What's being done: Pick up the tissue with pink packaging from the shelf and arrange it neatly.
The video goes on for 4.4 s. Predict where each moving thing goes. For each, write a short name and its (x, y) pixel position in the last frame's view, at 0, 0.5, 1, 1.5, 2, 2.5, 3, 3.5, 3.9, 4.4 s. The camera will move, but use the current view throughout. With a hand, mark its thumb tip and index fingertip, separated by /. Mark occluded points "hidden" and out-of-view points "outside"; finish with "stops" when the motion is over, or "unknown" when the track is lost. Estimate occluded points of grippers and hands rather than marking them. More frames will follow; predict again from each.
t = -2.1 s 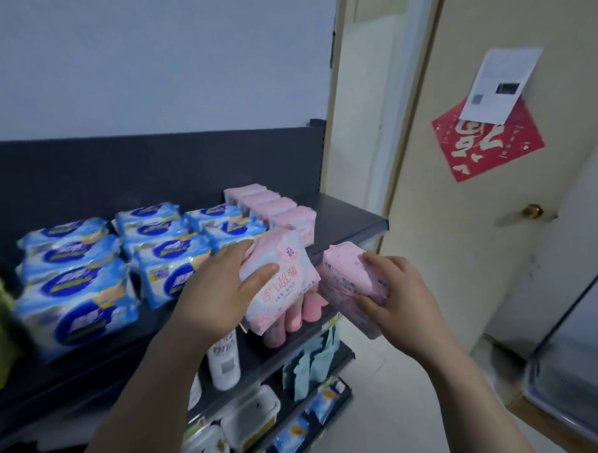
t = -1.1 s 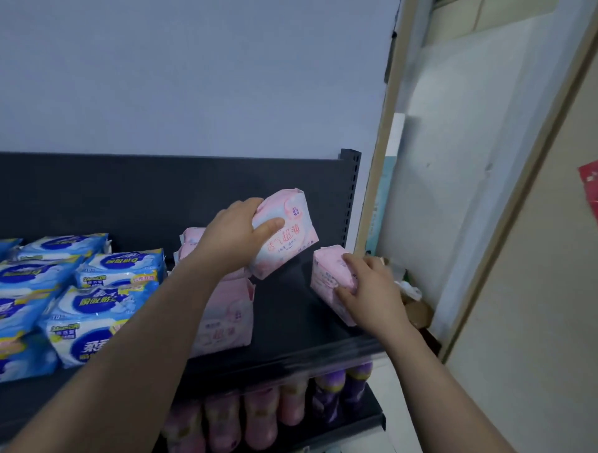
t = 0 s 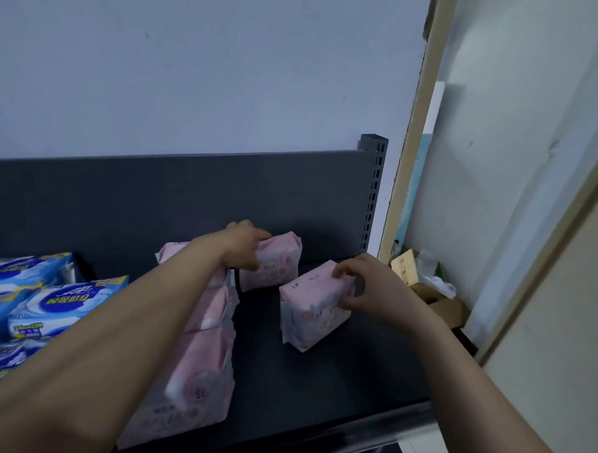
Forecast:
pink tissue pack: (273, 261) (269, 254) (267, 245) stops
pink tissue pack: (316, 305) (300, 296) (278, 284) (262, 283) (273, 279) stops
left hand: (256, 264)/(270, 235) (242, 253)/(244, 237) (211, 261)/(210, 242) (203, 284)/(197, 257) outside unknown
right hand: (336, 301)/(330, 274) (314, 300)/(308, 264) (282, 291)/(281, 255) (253, 300)/(252, 264) outside unknown

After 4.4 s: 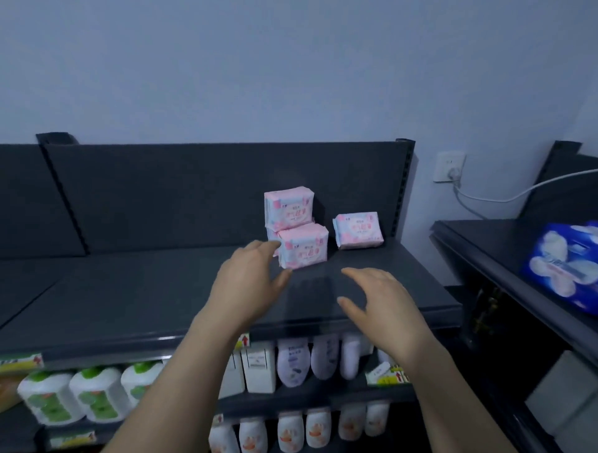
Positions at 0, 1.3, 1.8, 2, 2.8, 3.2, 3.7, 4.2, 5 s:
pink tissue pack: (289, 207) (305, 202) (314, 206) (324, 206) (517, 345) hidden hidden hidden hidden
pink tissue pack: (358, 230) (352, 229) (360, 236) (373, 237) outside hidden hidden hidden hidden
left hand: (289, 266)/(280, 240) (314, 206)/(292, 183) (323, 211)/(301, 188) (329, 209)/(310, 188) (531, 344)/(513, 306) unknown
right hand: (339, 292)/(341, 260) (354, 233)/(352, 207) (356, 245)/(363, 223) (370, 248)/(379, 225) outside unknown

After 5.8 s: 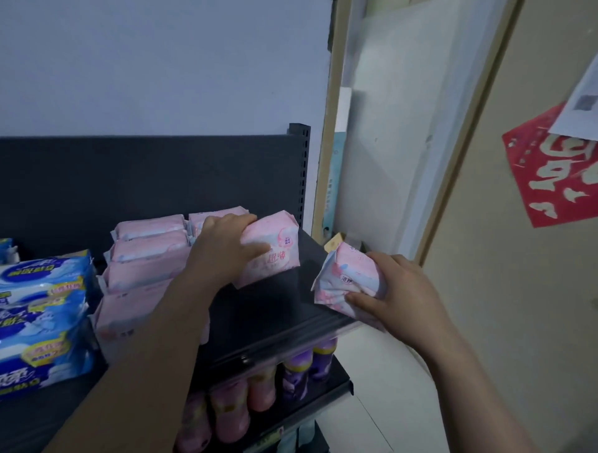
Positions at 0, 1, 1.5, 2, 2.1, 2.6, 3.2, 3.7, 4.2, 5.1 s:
pink tissue pack: (268, 248) (241, 253) stops
pink tissue pack: (349, 283) (268, 286) (250, 293) (270, 284) stops
left hand: (270, 243)/(258, 223) (210, 242)/(203, 230) (190, 267)/(180, 252) (129, 355)/(103, 351) (68, 418)/(35, 414) unknown
right hand: (346, 293)/(362, 261) (267, 294)/(259, 252) (246, 309)/(237, 261) (196, 341)/(183, 305) (153, 382)/(137, 343) unknown

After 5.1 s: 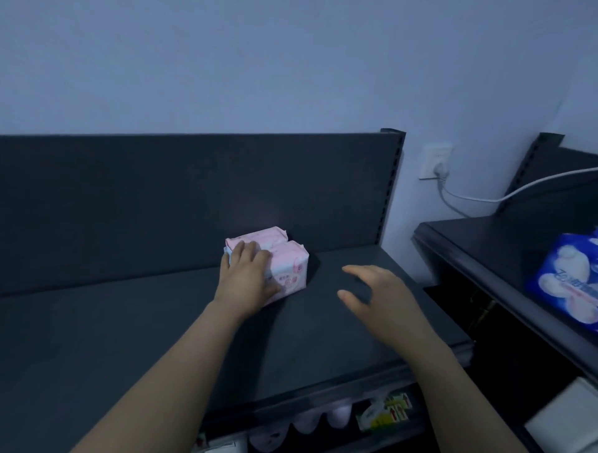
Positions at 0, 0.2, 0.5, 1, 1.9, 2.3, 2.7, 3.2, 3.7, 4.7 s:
pink tissue pack: (280, 273) (282, 276) (227, 264) (163, 272) (388, 313) outside hidden hidden hidden hidden
pink tissue pack: (255, 240) (255, 240) (255, 240) (250, 257) (511, 383) hidden hidden hidden hidden hidden
left hand: (281, 284)/(269, 254) (280, 290)/(269, 263) (225, 273)/(199, 236) (163, 283)/(125, 251) (384, 323)/(378, 279) outside unknown
right hand: (340, 290)/(342, 263) (330, 275)/(331, 252) (292, 259)/(290, 229) (256, 267)/(247, 235) (512, 416)/(529, 353) unknown

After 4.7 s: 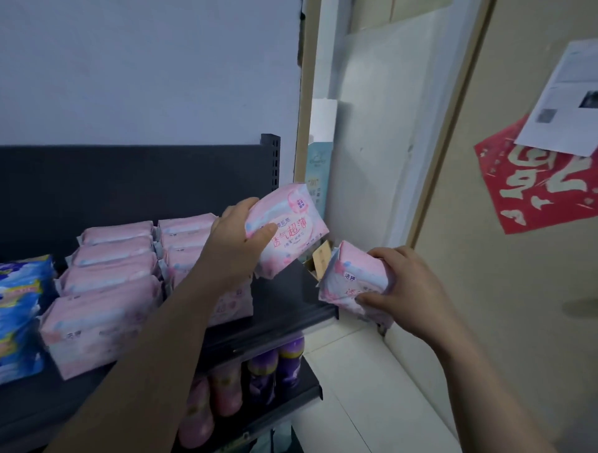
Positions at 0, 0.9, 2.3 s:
pink tissue pack: (285, 229) (273, 254) (271, 241)
pink tissue pack: (357, 282) (333, 254) (279, 276)
left hand: (272, 222)/(263, 201) (269, 253)/(266, 232) (217, 265)/(214, 265)
right hand: (359, 297)/(364, 256) (336, 263)/(336, 233) (281, 287)/(274, 249)

